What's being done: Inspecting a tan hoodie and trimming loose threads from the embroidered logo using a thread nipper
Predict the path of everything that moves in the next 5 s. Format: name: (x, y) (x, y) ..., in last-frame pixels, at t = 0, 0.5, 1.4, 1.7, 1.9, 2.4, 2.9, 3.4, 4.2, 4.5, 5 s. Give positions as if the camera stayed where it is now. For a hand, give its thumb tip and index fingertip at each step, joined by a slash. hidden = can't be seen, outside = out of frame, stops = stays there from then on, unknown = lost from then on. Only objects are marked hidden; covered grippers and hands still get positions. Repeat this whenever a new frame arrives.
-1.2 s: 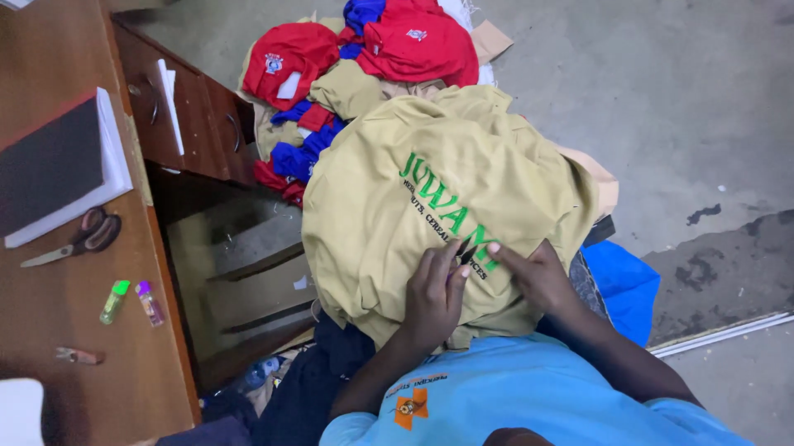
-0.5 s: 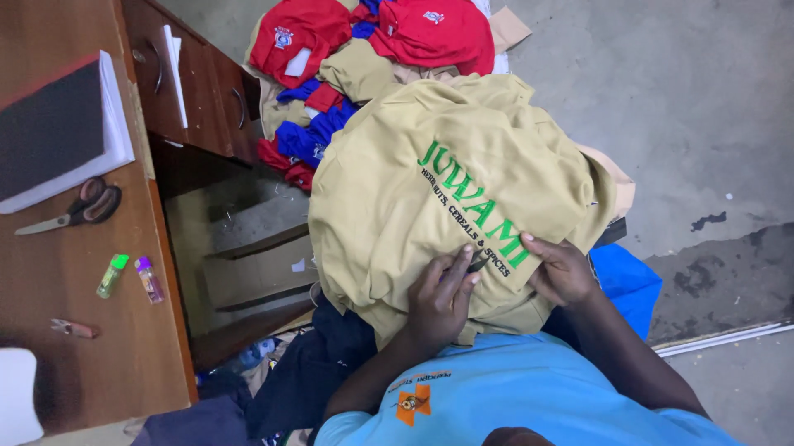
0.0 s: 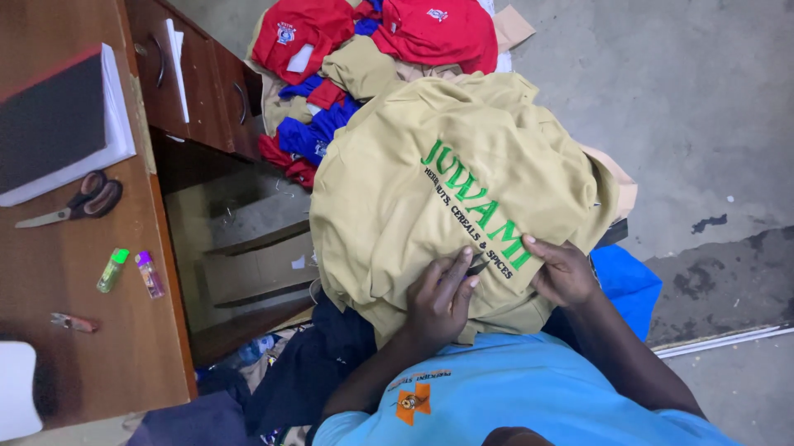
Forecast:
tan hoodie with green embroidered logo: (457, 202) (457, 204) (457, 205) (457, 204) (455, 205) (456, 205) (457, 207) (457, 208) (456, 206) (457, 216) (475, 227)
purple thread nipper with black blades: (476, 264) (481, 264) (473, 262) (474, 261) (472, 264) (468, 264) (471, 261) (476, 262) (475, 258) (459, 295) (392, 228)
left hand: (480, 278)/(476, 246) (482, 279)/(478, 251) (472, 279)/(465, 249) (472, 279)/(467, 249) (473, 280)/(467, 249) (470, 276)/(464, 250) (467, 273)/(464, 250) (482, 274)/(472, 246) (477, 268)/(470, 246) (478, 326)/(481, 281) (411, 231)/(424, 203)
right hand: (524, 239)/(505, 218) (526, 242)/(506, 227) (540, 253)/(525, 241) (532, 253)/(514, 236) (531, 250)/(510, 235) (529, 252)/(509, 235) (527, 256)/(506, 230) (530, 275)/(521, 259) (514, 272)/(505, 257) (520, 272)/(511, 258) (583, 298)/(559, 260)

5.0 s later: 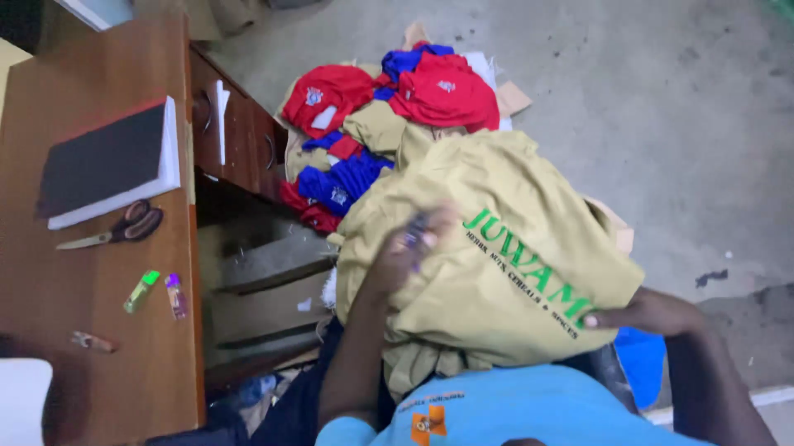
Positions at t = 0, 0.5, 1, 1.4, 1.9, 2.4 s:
tan hoodie with green embroidered logo: (484, 250) (471, 233) (467, 228) (465, 212) (464, 212) (445, 170)
purple thread nipper with black blades: (416, 235) (395, 188) (445, 244) (440, 226) (386, 176) hidden
left hand: (433, 239)/(446, 216) (392, 198)/(397, 173) (456, 250)/(472, 244) (433, 212)/(446, 201) (392, 181)/(401, 174) (366, 129)/(367, 118)
right hand: (581, 323)/(559, 288) (605, 276)/(620, 285) (459, 257)/(485, 187) (454, 257)/(491, 184) (420, 152)/(421, 129) (404, 144)/(422, 151)

